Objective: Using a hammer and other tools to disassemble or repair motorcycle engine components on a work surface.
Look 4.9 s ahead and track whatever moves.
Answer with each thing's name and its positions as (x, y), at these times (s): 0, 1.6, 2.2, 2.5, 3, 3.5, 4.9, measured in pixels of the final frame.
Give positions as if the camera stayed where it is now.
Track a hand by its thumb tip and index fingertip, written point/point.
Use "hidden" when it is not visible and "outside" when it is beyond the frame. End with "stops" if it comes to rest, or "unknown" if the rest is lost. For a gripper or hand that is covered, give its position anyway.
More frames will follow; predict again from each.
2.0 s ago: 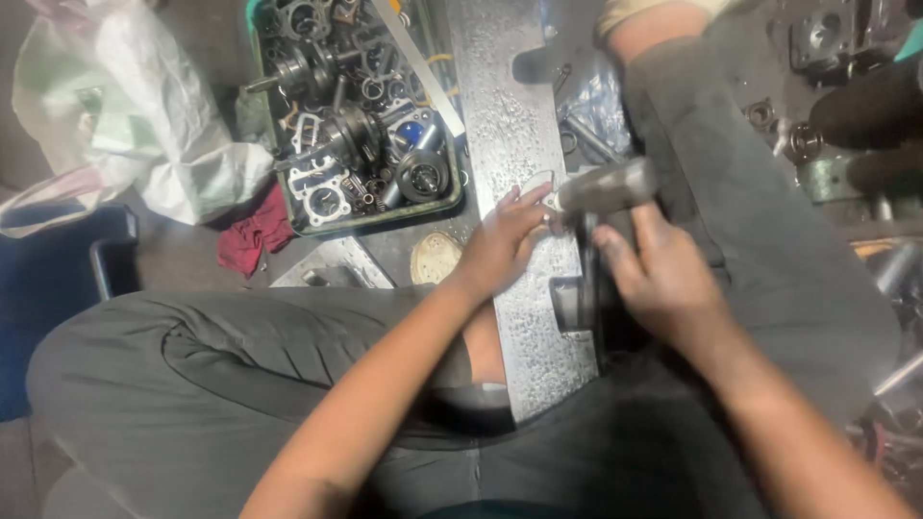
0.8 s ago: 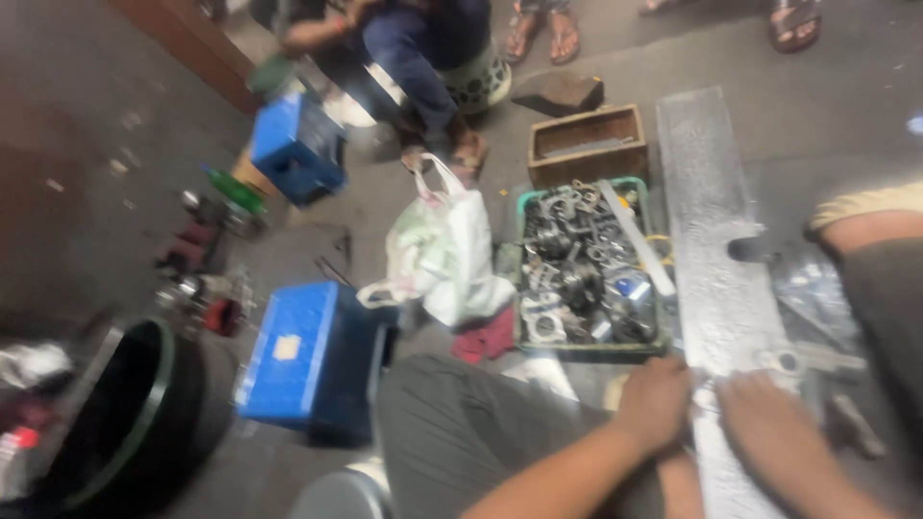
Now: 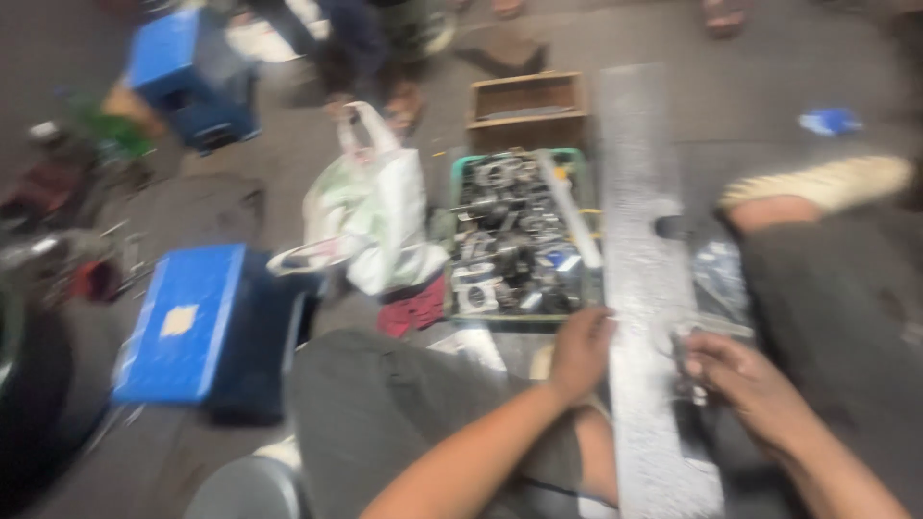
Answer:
left hand: (610, 324)/(609, 313) outside (685, 197)/(680, 179) (637, 215)/(642, 203) (704, 193)/(712, 168) (698, 205)/(700, 183) (635, 201)/(636, 179)

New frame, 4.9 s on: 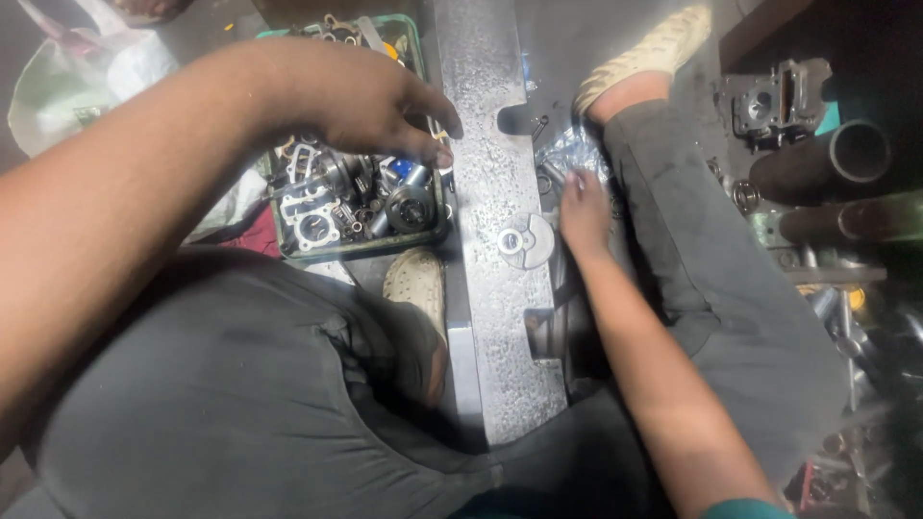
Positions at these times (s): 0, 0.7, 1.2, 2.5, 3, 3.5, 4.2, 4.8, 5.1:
left hand: (442, 163)/(450, 118) (433, 165)/(431, 124) (538, 90)/(513, 56) unknown
right hand: (566, 179)/(573, 172) (538, 194)/(532, 199) (542, 202)/(534, 201) (40, 359)/(29, 365) (19, 456)/(12, 422) outside (504, 188)/(495, 123) (537, 197)/(527, 181) (536, 180)/(518, 182)

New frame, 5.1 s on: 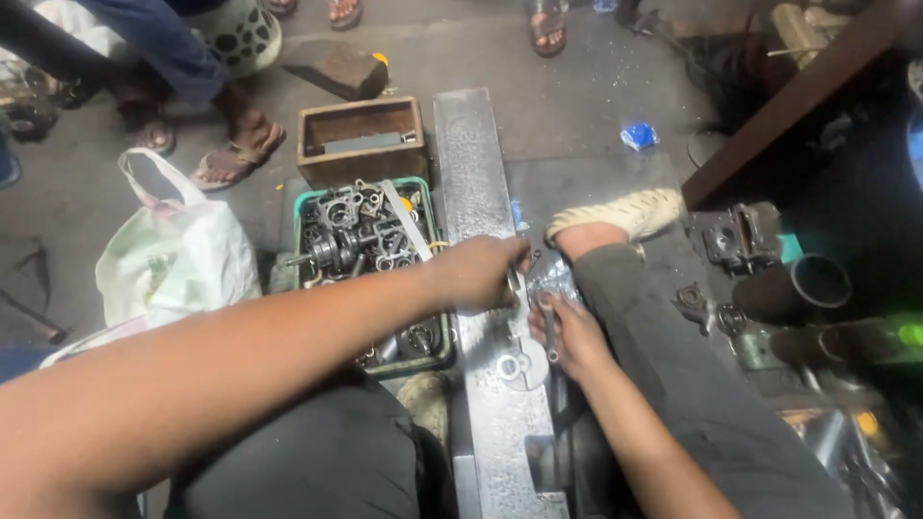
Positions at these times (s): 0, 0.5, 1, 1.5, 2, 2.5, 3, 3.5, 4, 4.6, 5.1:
large steel sledge hammer: hidden (570, 372) (570, 372) (570, 357) (583, 354) (597, 391) (596, 406) (634, 351) (604, 339) (630, 386) (651, 382)
steel connecting rod: (549, 332) (538, 336) (520, 343) (527, 325) (532, 312) (532, 334) (512, 293) stops
short steel crank pin: (515, 280) (541, 282) (524, 294) (511, 302) (502, 309) (506, 318) (493, 331) (508, 351) (504, 351) (505, 353) hidden
left hand: (515, 305)/(525, 263) (545, 309)/(571, 282) (536, 270)/(531, 312) (537, 370)/(531, 342) (501, 308)/(503, 301) (496, 322)/(507, 292) (503, 342)/(505, 323) (512, 363)/(511, 343) (511, 363)/(510, 341) (510, 363)/(508, 343) (624, 410)/(610, 389)
right hand: (557, 301)/(541, 303) (519, 292)/(516, 286) (565, 341)/(574, 335) (561, 347)/(566, 349) (567, 340)/(577, 349) (569, 343)/(576, 345) (578, 353)/(575, 361) (618, 290)/(624, 293) (593, 278)/(595, 278) (613, 322)/(608, 330) (636, 304)/(627, 309)

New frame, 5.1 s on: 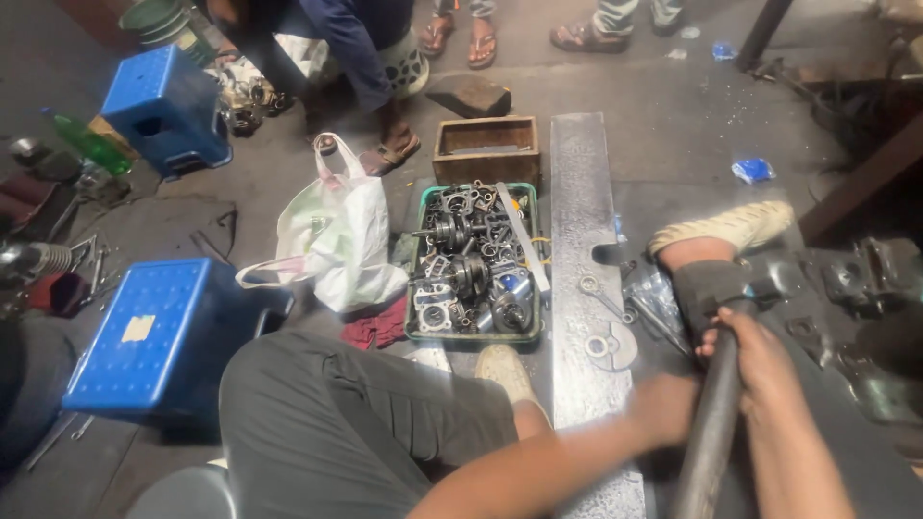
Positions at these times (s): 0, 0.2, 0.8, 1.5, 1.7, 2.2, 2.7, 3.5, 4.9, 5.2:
large steel sledge hammer: (725, 360) (731, 355) (704, 358) (659, 370) (658, 362) (654, 357) (652, 353) (643, 361) (630, 331) (620, 328)
short steel crank pin: hidden hidden hidden (570, 302) (560, 298) (584, 327) (589, 317) (592, 329) (591, 334) (595, 336)
left hand: (701, 420)/(688, 398) (696, 384)/(695, 373) (606, 309)/(608, 308) (564, 294)/(574, 294) (557, 292)/(567, 290) (586, 330)/(587, 323) (591, 329)/(590, 312) (591, 338)/(593, 322) stops
right hand: (726, 312)/(715, 317) (730, 316)/(719, 325) (701, 319)/(692, 327) (646, 326)/(643, 337) (641, 326)/(639, 340) (640, 321)/(635, 330) (640, 320)/(634, 328) (628, 326)/(625, 333) (610, 334)/(620, 316) (606, 330)/(625, 321)

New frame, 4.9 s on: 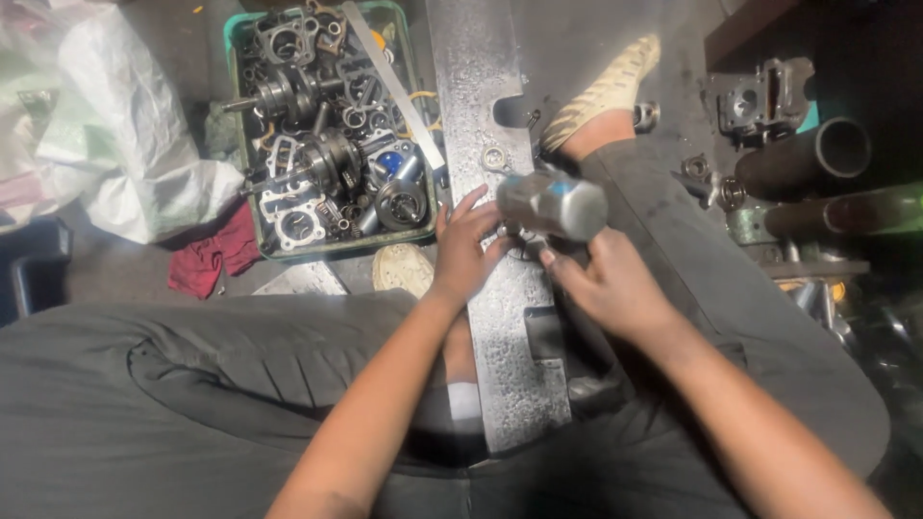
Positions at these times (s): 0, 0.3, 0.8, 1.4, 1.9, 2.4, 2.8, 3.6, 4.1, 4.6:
large steel sledge hammer: (565, 245) (548, 235) (540, 231) (906, 491) (673, 363) (582, 309) (582, 292) (538, 272) (554, 260) (562, 283)
left hand: (511, 242)/(511, 217) (512, 243)/(507, 219) (517, 246)/(517, 220) (517, 268)/(525, 215) (500, 262)/(487, 220) (513, 270)/(510, 245) (512, 269)/(509, 246) (508, 266)/(513, 241) (508, 266)/(506, 243) (513, 268)/(514, 245)
right hand: (541, 254)/(550, 224) (534, 243)/(553, 224) (530, 243)/(547, 210) (908, 490)/(876, 462) (654, 351)/(637, 353) (561, 308)/(580, 292) (559, 289)/(571, 283) (523, 291)/(549, 254) (536, 277)/(573, 276) (543, 279)/(570, 271)

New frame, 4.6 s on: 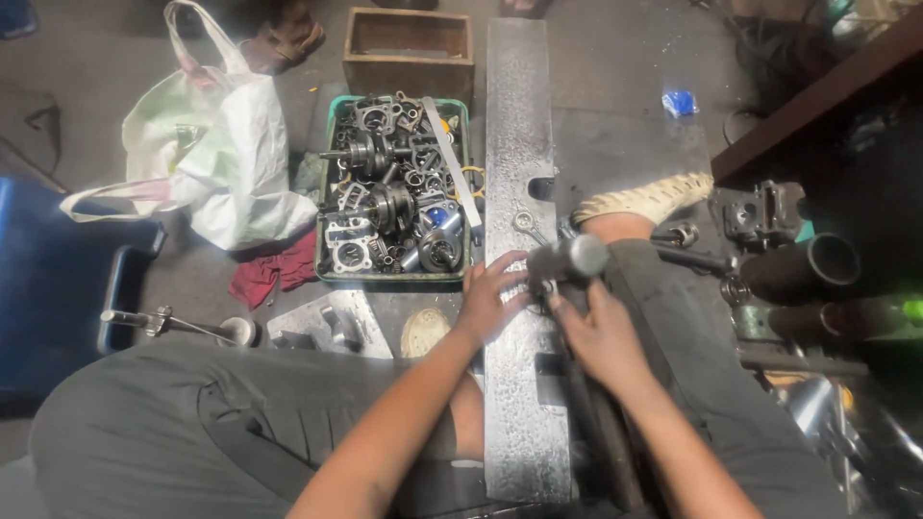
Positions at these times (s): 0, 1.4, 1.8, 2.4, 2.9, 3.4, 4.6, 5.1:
large steel sledge hammer: (574, 310) (713, 257) (590, 297) (573, 296) (558, 316) (602, 287) (618, 281) (662, 258)
right hand: (557, 303)/(583, 302) (646, 272)/(627, 281) (569, 297)/(584, 298) (552, 294)/(558, 285) (538, 307)/(557, 297) (574, 284)/(579, 288) (574, 292)/(587, 279) (610, 280)/(613, 283)

